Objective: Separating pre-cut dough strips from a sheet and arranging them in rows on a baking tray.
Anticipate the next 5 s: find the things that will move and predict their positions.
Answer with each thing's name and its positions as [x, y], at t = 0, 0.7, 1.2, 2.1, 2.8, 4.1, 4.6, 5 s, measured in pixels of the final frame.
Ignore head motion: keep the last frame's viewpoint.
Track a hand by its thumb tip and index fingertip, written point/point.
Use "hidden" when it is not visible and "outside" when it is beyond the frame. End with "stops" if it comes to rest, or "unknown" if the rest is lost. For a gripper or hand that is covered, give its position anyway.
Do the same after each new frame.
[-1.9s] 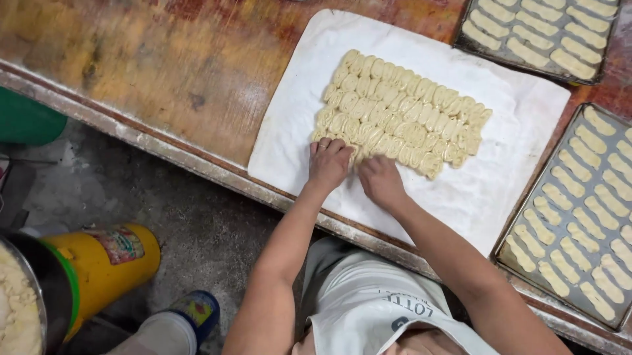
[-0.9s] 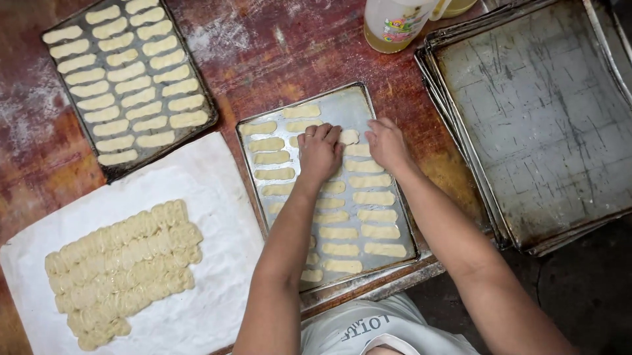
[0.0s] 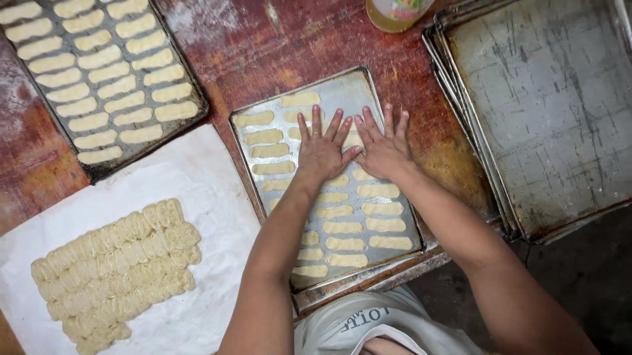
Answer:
pale dough strip: [353, 136] [353, 119] stops
pale dough strip: hidden hidden [128, 318] [350, 104] [352, 104] [349, 98] stops
pale dough strip: hidden hidden hidden hidden hidden hidden [106, 327] [139, 310]
left hand: [363, 147]/[350, 120] [186, 267]/[177, 261] [107, 334]/[108, 331] [336, 125]/[333, 120] [348, 105]/[345, 89] [207, 247]/[192, 239] [102, 338]/[102, 334] [107, 336]/[98, 330]
right hand: [353, 151]/[358, 120] [227, 233]/[218, 218] [135, 330]/[136, 323] [358, 100]/[360, 94] [358, 108]/[358, 94] [230, 202]/[222, 179] [119, 325]/[117, 317] [141, 310]/[138, 305]

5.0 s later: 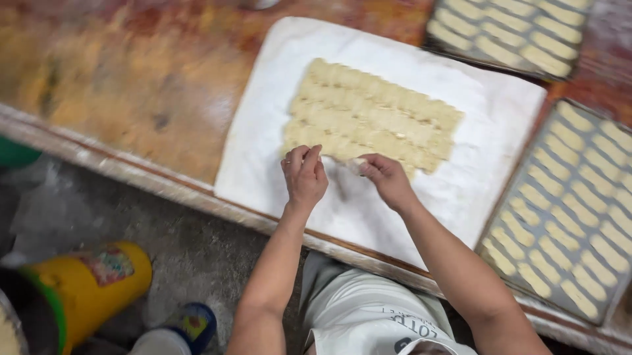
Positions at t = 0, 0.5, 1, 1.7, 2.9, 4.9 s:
silver baking tray with dough strips: [565, 212] [565, 212] [565, 212] [565, 212] [551, 205] [584, 216]
dark baking tray with dough strips: [512, 25] [512, 25] [512, 25] [512, 25] [512, 25] outside
pale dough strip: [357, 165] outside outside outside outside outside
left hand: [317, 160]/[320, 150] [606, 184]/[605, 178] outside outside [491, 238]/[487, 211] [440, 37]/[429, 53]
right hand: [361, 166]/[357, 160] outside outside outside [590, 293]/[606, 283] outside/[620, 266]

